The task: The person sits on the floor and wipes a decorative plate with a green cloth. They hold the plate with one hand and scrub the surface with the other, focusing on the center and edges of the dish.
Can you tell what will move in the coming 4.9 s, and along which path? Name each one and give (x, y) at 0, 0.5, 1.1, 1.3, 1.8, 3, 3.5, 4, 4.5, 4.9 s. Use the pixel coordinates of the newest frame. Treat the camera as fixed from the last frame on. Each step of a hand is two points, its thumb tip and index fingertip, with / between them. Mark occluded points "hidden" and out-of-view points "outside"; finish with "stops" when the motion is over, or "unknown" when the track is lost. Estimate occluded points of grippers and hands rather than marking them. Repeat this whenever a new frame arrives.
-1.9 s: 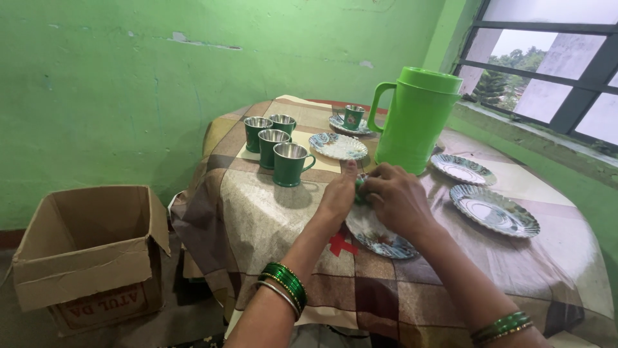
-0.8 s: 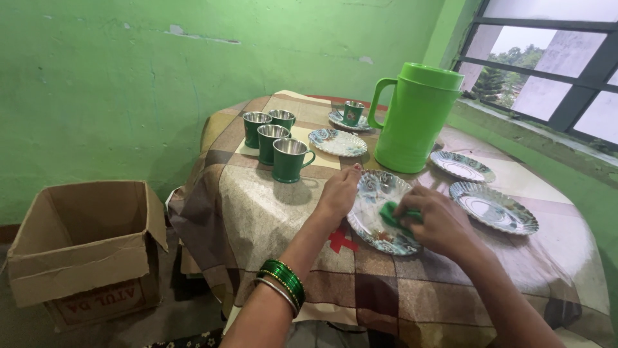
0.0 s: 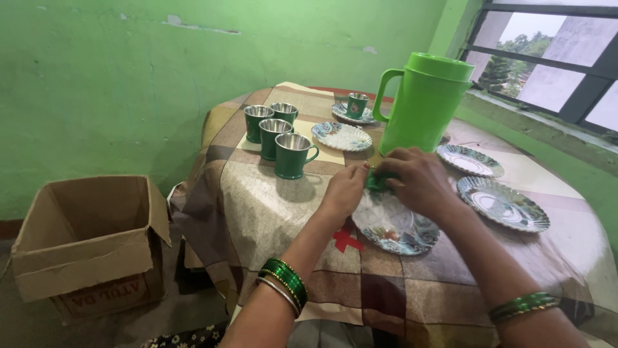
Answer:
green cloth: (378, 182) (417, 220) (398, 207) (403, 189) (377, 195) (384, 234) (391, 184) (412, 192) (372, 229) (394, 186)
left hand: (364, 163)/(370, 168) (362, 171)/(366, 171) (362, 170)/(368, 168) (365, 169)/(369, 168) (355, 151)/(368, 177) (357, 158)/(361, 165) (356, 151)/(370, 171) (366, 169)/(370, 168) (355, 158)/(367, 167) (356, 153)/(360, 174)
right hand: (382, 181)/(378, 179) (419, 237)/(417, 220) (406, 218)/(405, 213) (410, 198)/(410, 194) (373, 214)/(365, 189) (398, 229)/(383, 240) (400, 197)/(390, 189) (427, 193)/(408, 195) (375, 230)/(369, 229) (407, 206)/(395, 187)

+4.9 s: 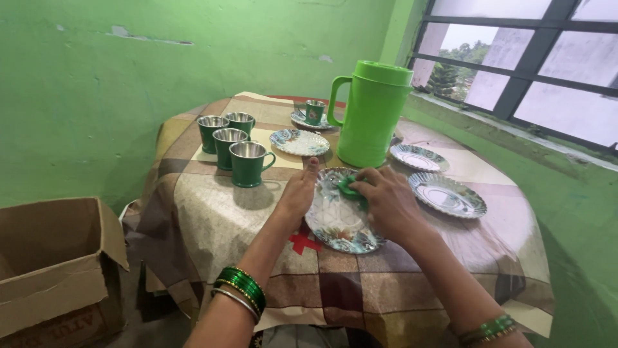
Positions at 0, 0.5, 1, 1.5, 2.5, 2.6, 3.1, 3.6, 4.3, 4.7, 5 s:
green cloth: (351, 188) (338, 218) (337, 190) (346, 240) (354, 187) (363, 196) (341, 238) (358, 189) (332, 230) (363, 201) (327, 188)
left hand: (313, 158)/(322, 179) (315, 159)/(328, 182) (310, 161)/(328, 183) (317, 161)/(328, 173) (323, 169)/(331, 175) (324, 170)/(330, 173) (320, 171)/(326, 172) (321, 171)/(328, 173) (309, 158)/(324, 171) (316, 161)/(323, 175) (308, 157)/(332, 177)
right hand: (364, 205)/(352, 188) (354, 225)/(342, 218) (345, 201)/(342, 189) (355, 233)/(342, 244) (367, 205)/(356, 188) (377, 209)/(364, 195) (352, 243)/(346, 240) (365, 197)/(364, 187) (344, 229)/(330, 233) (369, 210)/(367, 205) (336, 208)/(331, 192)

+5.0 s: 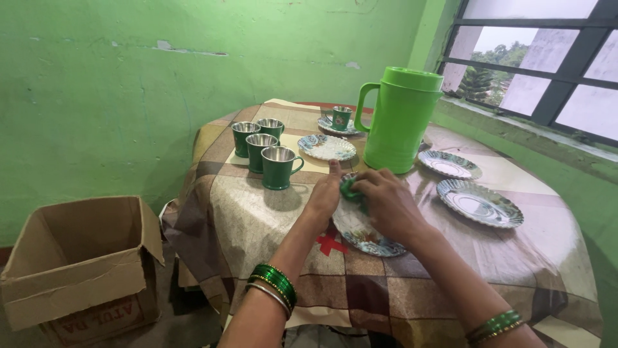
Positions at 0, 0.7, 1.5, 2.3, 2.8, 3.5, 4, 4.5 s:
green cloth: (351, 190) (399, 237) (358, 188) (361, 237) (360, 204) (400, 226) (347, 218) (382, 201)
left hand: (332, 160)/(355, 180) (344, 175)/(349, 175) (326, 158)/(356, 175) (339, 163)/(347, 173) (339, 164)/(355, 175) (351, 180)/(355, 176) (332, 160)/(353, 175) (338, 160)/(350, 178)
right hand: (359, 211)/(354, 195) (397, 241)/(396, 238) (361, 203)/(363, 173) (377, 246)/(357, 246) (368, 201)/(357, 203) (408, 223)/(410, 229) (361, 209)/(346, 213) (391, 221)/(390, 207)

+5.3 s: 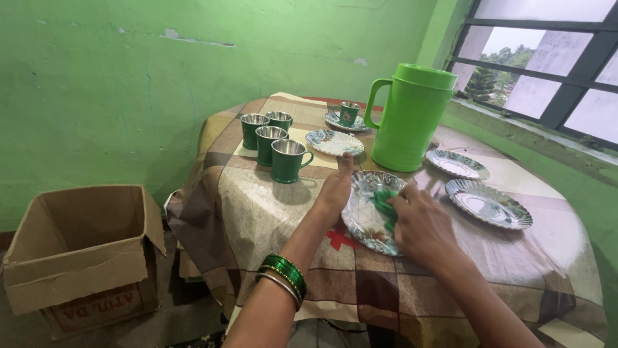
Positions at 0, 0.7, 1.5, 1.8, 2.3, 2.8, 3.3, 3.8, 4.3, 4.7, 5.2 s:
floral scalloped plate: (380, 213) (380, 214) (382, 213) (383, 214) (381, 211) (382, 213) (382, 210) (380, 206) (385, 203) (379, 203) (376, 199)
green cloth: (385, 203) (382, 199) (391, 195) (414, 230) (361, 220) (377, 186) (371, 216) (369, 220) (369, 214) (389, 191) (390, 191)
left hand: (346, 154)/(355, 168) (350, 157)/(361, 185) (356, 165)/(361, 174) (357, 166)/(359, 172) (349, 161)/(359, 173) (349, 157)/(361, 183) (350, 157)/(357, 178) (341, 151)/(366, 170) (353, 171)/(362, 177) (348, 174)/(347, 175) (339, 178)/(347, 180)
right hand: (396, 226)/(392, 208) (393, 220)/(383, 198) (400, 208)/(386, 192) (426, 236)/(412, 233) (365, 232)/(357, 221) (383, 205)/(371, 182) (382, 226)/(372, 217) (365, 246)/(368, 214) (375, 221)/(370, 214) (397, 198)/(393, 197) (394, 186)/(385, 180)

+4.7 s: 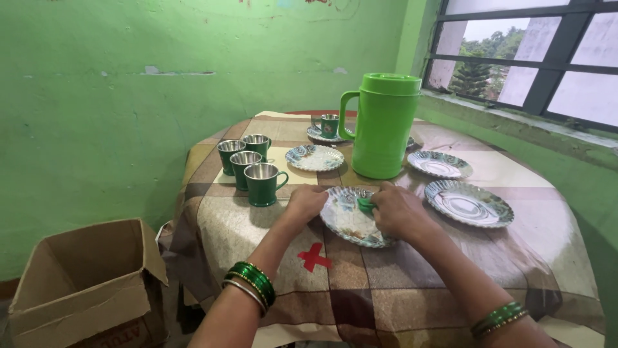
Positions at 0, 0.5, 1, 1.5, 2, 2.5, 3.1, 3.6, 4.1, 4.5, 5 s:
green cloth: (366, 205) (370, 203) (339, 199) (339, 197) (341, 204) (339, 217) (366, 227) (346, 202) (359, 189) (384, 219) (346, 226)
left hand: (326, 192)/(327, 192) (317, 197)/(327, 197) (316, 198)/(327, 194) (316, 199)/(325, 193) (315, 197)/(327, 198) (321, 196)/(327, 198) (322, 198)/(327, 196) (327, 204)/(324, 183) (318, 207)/(313, 168) (320, 205)/(317, 176) (320, 205)/(324, 192)
right hand: (374, 211)/(371, 210) (372, 198)/(364, 193) (342, 204)/(330, 198) (339, 198)/(332, 190) (344, 207)/(331, 197) (330, 222)/(328, 215) (377, 244)/(378, 238) (354, 204)/(346, 198) (366, 198)/(367, 191) (388, 229)/(383, 218) (349, 244)/(343, 229)

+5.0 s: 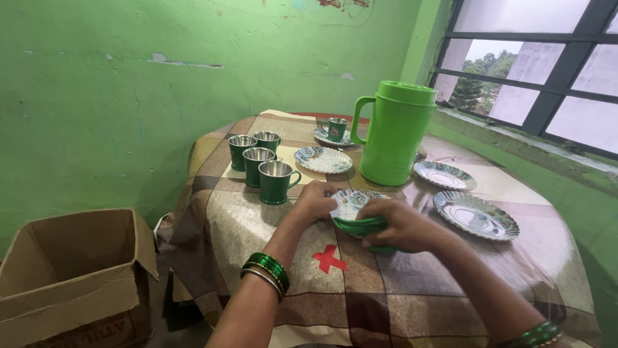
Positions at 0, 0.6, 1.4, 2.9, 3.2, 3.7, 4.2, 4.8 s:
green cloth: (361, 227) (359, 224) (362, 202) (361, 214) (359, 211) (359, 211) (365, 214) (370, 213)
left hand: (331, 205)/(335, 193) (330, 200)/(339, 193) (331, 198)/(336, 192) (333, 197)/(333, 193) (339, 202)/(333, 190) (354, 218)/(344, 194) (345, 217)/(342, 203) (345, 217)/(342, 205)
right hand: (364, 245)/(358, 230) (361, 227)/(352, 221) (373, 211)/(369, 205) (370, 221)/(362, 212) (368, 208)/(366, 216) (367, 217)/(364, 213) (375, 219)/(370, 216) (382, 219)/(372, 218)

